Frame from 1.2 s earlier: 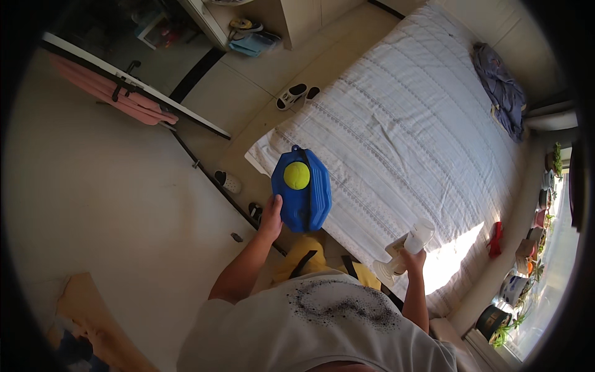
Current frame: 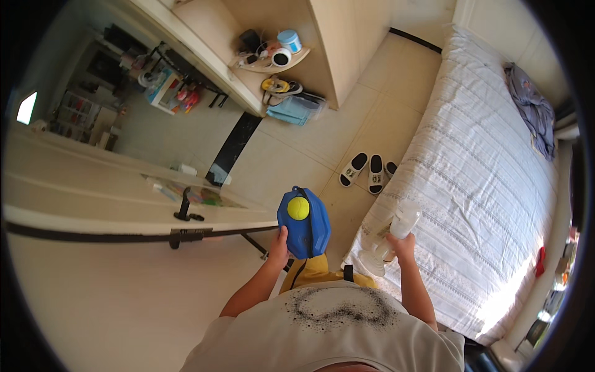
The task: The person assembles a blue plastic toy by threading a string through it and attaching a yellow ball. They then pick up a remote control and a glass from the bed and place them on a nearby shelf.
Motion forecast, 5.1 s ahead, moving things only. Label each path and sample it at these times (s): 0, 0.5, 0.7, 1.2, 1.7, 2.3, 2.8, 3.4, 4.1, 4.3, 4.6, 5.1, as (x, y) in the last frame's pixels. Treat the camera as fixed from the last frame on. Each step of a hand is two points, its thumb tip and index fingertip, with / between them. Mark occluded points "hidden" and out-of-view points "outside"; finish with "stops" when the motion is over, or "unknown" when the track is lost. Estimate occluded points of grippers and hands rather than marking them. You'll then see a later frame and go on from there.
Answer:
blue tennis trainer base with yellow ball: (304, 223) (322, 141) (339, 124) (363, 70) (395, 23) (435, 19) (447, 22) (433, 5) outside stops
white remote control: (383, 233) (403, 232) (411, 236) (422, 151) hidden hidden (480, 94) (472, 2) outside stops
clear plastic breast pump with bottle: (394, 237) (410, 241) (419, 246) (431, 151) (444, 99) (468, 81) (469, 85) (469, 85) hidden hidden hidden hidden
left hand: (283, 226)/(292, 224) (305, 133)/(312, 139) (321, 115)/(328, 122) (348, 60)/(353, 70) (384, 12)/(387, 21) (429, 9)/(429, 16) (442, 11)/(441, 18) outside/(427, 4) outside stops
right hand: (388, 235)/(394, 228) (408, 224)/(414, 227) (417, 225)/(421, 227) (432, 126)/(436, 134) (445, 73)/(447, 83) (470, 64)/(474, 72) (485, 77)/(485, 81) outside outside stops

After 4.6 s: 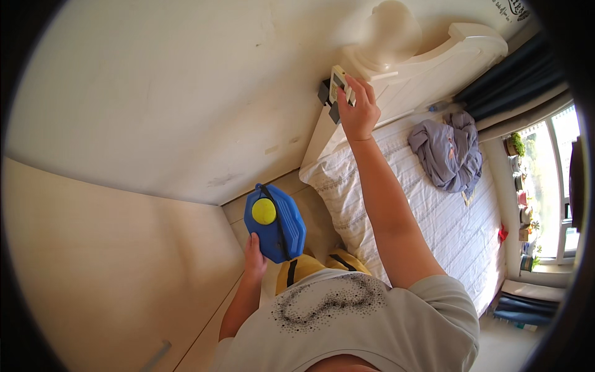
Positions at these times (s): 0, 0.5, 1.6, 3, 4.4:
blue tennis trainer base with yellow ball: (275, 222) (279, 224) (288, 220) (423, 262) outside
white remote control: (338, 86) (339, 89) (322, 85) hidden hidden
clear plastic breast pump with bottle: hidden hidden (392, 212) (338, 330) outside
left hand: (252, 234)/(261, 227) (256, 234)/(265, 228) (265, 226)/(274, 222) (430, 247)/(424, 250) outside
right hand: (341, 88)/(349, 77) (341, 92)/(351, 89) (399, 206)/(402, 205) (378, 339)/(367, 343) outside

